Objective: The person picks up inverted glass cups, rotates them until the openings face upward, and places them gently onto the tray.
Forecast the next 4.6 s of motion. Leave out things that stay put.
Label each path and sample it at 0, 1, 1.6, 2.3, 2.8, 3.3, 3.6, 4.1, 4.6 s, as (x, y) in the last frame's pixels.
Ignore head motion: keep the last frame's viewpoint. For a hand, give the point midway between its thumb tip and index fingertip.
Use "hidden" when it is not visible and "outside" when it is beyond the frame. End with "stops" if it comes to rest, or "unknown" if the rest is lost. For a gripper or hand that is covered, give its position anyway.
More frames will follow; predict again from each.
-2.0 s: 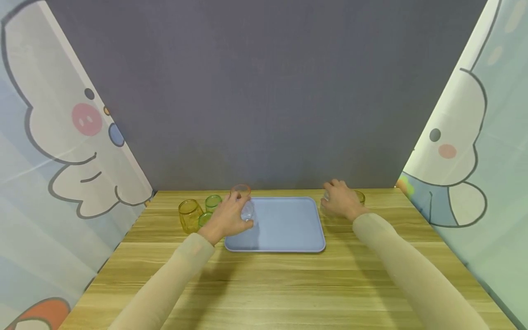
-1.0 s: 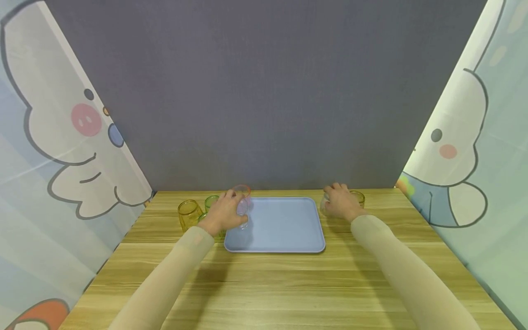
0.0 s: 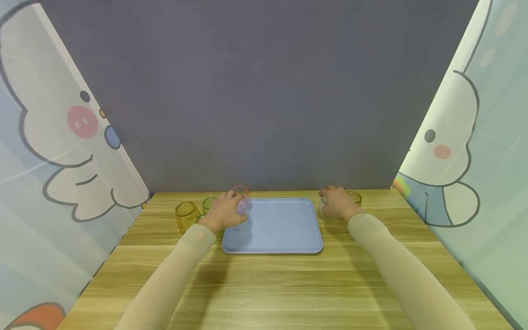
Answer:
clear glass cup: (325, 207) (325, 207) (325, 207) (324, 205) (322, 203) (319, 202) (317, 203) (313, 204) (306, 205)

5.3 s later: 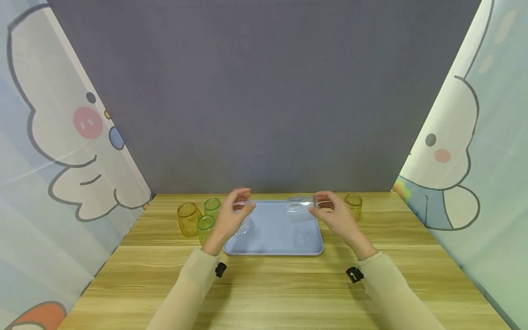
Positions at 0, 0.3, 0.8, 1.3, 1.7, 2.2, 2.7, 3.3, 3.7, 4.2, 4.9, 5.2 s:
clear glass cup: (302, 209) (300, 210) (297, 209) (294, 210) (290, 211) (286, 213) (284, 213) (283, 215) (284, 212) (282, 210) (279, 206) (279, 205)
left hand: (251, 198) (252, 199) (259, 202) (262, 204) (266, 206) (270, 208) (272, 210) (271, 212) (272, 208) (272, 206) (269, 202) (270, 201)
right hand: (312, 205) (310, 205) (308, 207) (306, 207) (303, 209) (298, 211) (295, 212) (294, 213) (295, 209) (298, 205) (312, 202) (321, 201)

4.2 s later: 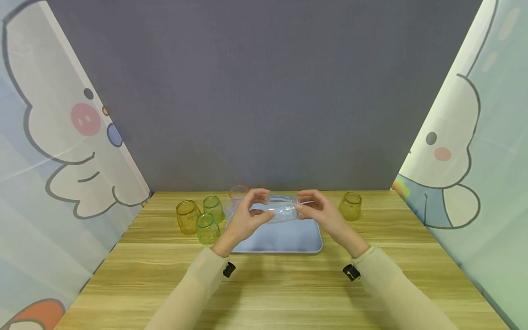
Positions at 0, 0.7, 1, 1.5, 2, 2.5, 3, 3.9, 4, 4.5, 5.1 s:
clear glass cup: (282, 208) (279, 204) (278, 203) (278, 200) (276, 199) (272, 200) (267, 201) (264, 201) (263, 201) (262, 198) (262, 196)
right hand: (298, 204) (311, 201) (321, 199) (331, 196) (338, 195) (343, 196) (347, 198) (349, 199) (349, 199) stops

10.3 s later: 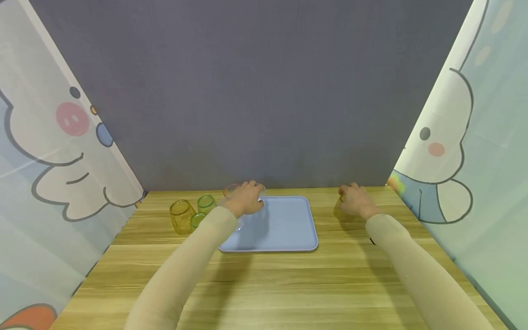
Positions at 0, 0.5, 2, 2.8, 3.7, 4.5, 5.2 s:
amber glass cup: (342, 204) (340, 205) (331, 204) (321, 204) (311, 203) (302, 203) (296, 204)
left hand: (262, 198) (261, 196) (254, 199) (252, 199) (251, 196) (255, 196) (256, 197)
right hand: (344, 201) (342, 200) (338, 201) (329, 200) (323, 199) (316, 201) (310, 202)

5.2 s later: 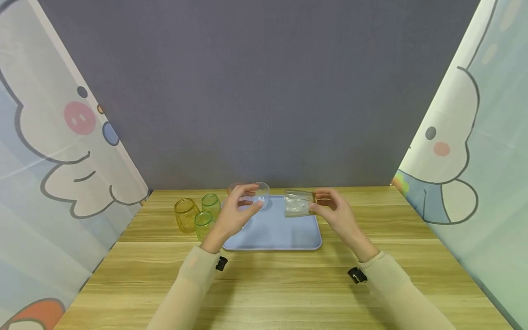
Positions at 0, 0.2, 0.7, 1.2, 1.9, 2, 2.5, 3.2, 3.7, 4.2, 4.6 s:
amber glass cup: (299, 204) (298, 204) (292, 206) (286, 209) (284, 210) (284, 210) (283, 210) (276, 207) (271, 203) (268, 201) (267, 200)
left hand: (259, 196) (259, 197) (262, 202) (268, 205) (272, 206) (272, 207) (270, 208) (263, 204) (262, 200) stops
right hand: (313, 201) (311, 202) (306, 204) (301, 208) (298, 210) (298, 210) (297, 210) (300, 215) (294, 234) (297, 245) (300, 251)

